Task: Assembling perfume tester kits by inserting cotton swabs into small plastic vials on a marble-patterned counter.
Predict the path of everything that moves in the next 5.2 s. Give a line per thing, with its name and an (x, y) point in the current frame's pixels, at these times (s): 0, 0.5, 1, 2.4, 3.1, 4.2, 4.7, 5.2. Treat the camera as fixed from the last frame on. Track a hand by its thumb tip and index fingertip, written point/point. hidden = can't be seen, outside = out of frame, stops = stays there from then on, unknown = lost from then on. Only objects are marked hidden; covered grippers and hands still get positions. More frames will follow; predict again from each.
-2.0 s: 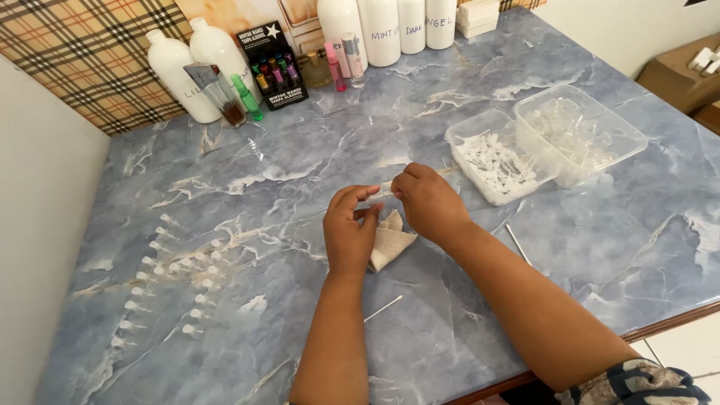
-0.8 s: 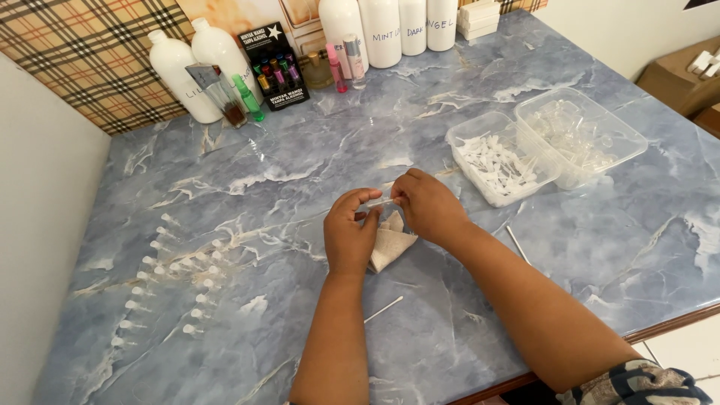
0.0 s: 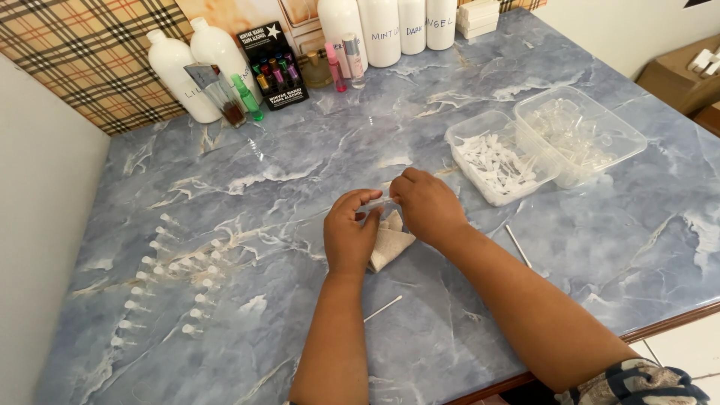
left hand: (380, 209)/(380, 193) (377, 206)/(378, 192) (379, 209)/(379, 193) (377, 207)/(377, 192) (378, 208)/(376, 192) (372, 199)/(366, 183) (378, 209)/(371, 189) (378, 215)/(372, 191)
right hand: (400, 196)/(401, 198) (397, 193)/(400, 196) (398, 192)/(399, 195) (397, 197)/(399, 198) (394, 197)/(397, 197) (385, 203)/(378, 189) (384, 207)/(382, 193) (388, 212)/(382, 198)

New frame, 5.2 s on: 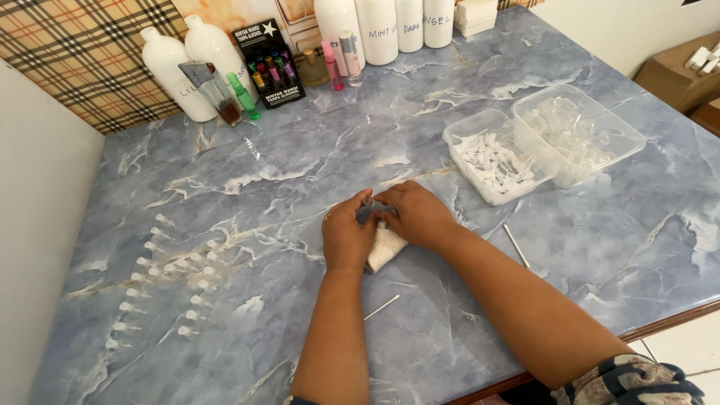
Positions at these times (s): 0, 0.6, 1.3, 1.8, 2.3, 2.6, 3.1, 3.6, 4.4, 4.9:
white vial stopper with applicator stem: hidden hidden hidden hidden hidden hidden (496, 155) (480, 143) (394, 213) (375, 217)
left hand: (376, 215)/(370, 191) (376, 215)/(372, 195) (379, 216)/(370, 194) (381, 195)/(373, 173) (489, 168)/(490, 141) (485, 168)/(483, 160) (491, 160)/(492, 152) (490, 145)/(488, 115) (390, 218)/(392, 204) (370, 220)/(373, 208)
right hand: (385, 213)/(379, 198) (385, 215)/(381, 201) (386, 215)/(382, 200) (397, 176)/(391, 167) (496, 132)/(496, 121) (495, 176)/(493, 163) (505, 166)/(501, 159) (489, 151)/(489, 148) (400, 213)/(399, 210) (381, 219)/(380, 216)

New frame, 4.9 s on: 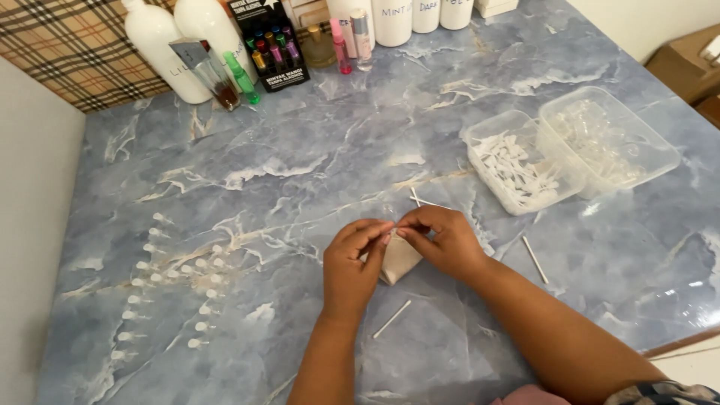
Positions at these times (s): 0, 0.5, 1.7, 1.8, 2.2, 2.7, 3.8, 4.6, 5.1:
white vial stopper with applicator stem: (393, 230) (393, 228) (388, 229) (379, 230) (362, 223) (368, 223) (377, 229) (360, 221) (363, 220)
white cotton swab: (424, 202) (424, 202) (424, 202) (424, 202) (424, 202) (423, 219) (394, 237) (414, 223) hidden
left hand: (389, 235)/(392, 221) (389, 235)/(386, 214) (391, 234)/(386, 210) (385, 232)/(378, 208) (366, 225)/(365, 210) (372, 225)/(372, 215) (382, 230)/(383, 226) (365, 223)/(366, 215) (363, 224)/(366, 212)
right hand: (398, 230)/(397, 226) (403, 224)/(401, 222) (403, 222)/(397, 214) (402, 224)/(397, 211) (422, 213)/(416, 201) (428, 225)/(429, 214) (401, 236)/(401, 234) (422, 224)/(425, 223) (410, 276)/(406, 253)

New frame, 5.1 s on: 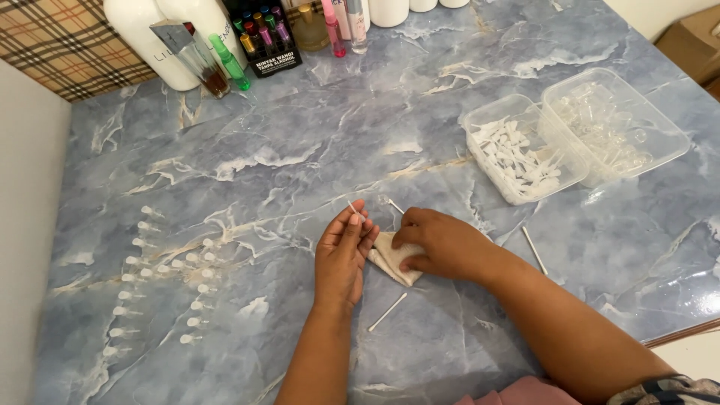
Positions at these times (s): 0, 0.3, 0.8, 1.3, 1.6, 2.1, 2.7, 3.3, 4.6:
white vial stopper with applicator stem: (357, 211) (361, 209) hidden hidden hidden hidden hidden (378, 210) hidden
folded cream cloth: (396, 258) (396, 263) (406, 245) (398, 248) (396, 244) (395, 242) (398, 234) (400, 222) (391, 236)
left hand: (357, 216)/(360, 203) (365, 219)/(360, 201) (403, 233)/(397, 221) (398, 234)/(396, 225) (391, 230)/(382, 217) (385, 226)/(378, 212) (389, 228)/(378, 210) (374, 222)/(371, 201) (373, 219)/(383, 216)
right hand: (405, 269)/(402, 246) (399, 248)/(403, 245) (405, 209)/(408, 204) (396, 220)/(398, 216) (398, 216)/(398, 216) (396, 218)/(399, 219) (402, 214)/(405, 216) (408, 205)/(409, 206) (391, 222)/(394, 215)

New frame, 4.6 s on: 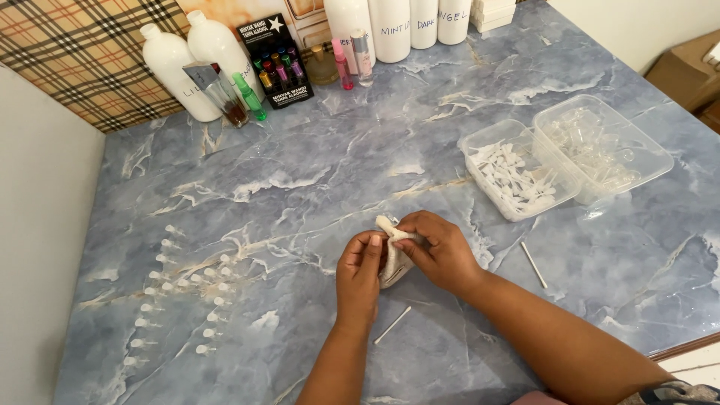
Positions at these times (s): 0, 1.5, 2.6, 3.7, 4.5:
small clear vial: hidden (385, 218) (389, 229) (396, 230) (397, 233)
folded cream cloth: (394, 250) (409, 281) stops
left hand: (378, 236)/(387, 233) (388, 236)/(369, 207) (394, 239)/(394, 221) stops
right hand: (394, 238)/(397, 231) (406, 218)/(403, 209) (413, 224)/(407, 218) (402, 223)/(398, 221) (404, 227)/(402, 223)

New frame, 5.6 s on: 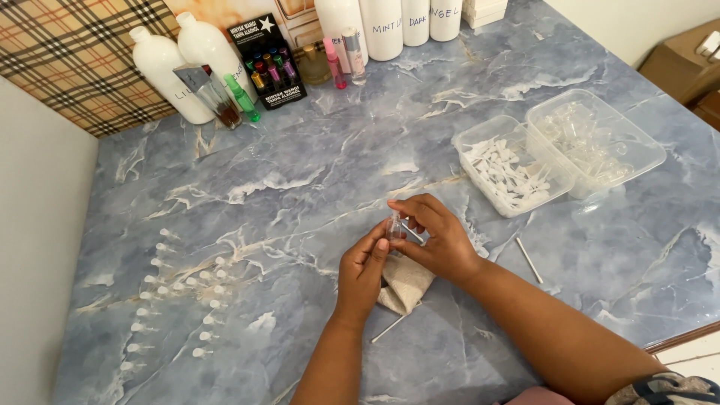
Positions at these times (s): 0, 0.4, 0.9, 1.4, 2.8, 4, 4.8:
left hand: (383, 238)/(390, 216) (389, 238)/(385, 219) (384, 238)/(370, 222) (383, 234)/(387, 220) (394, 240)/(388, 224) (391, 240)/(382, 221) (385, 238)/(379, 217)

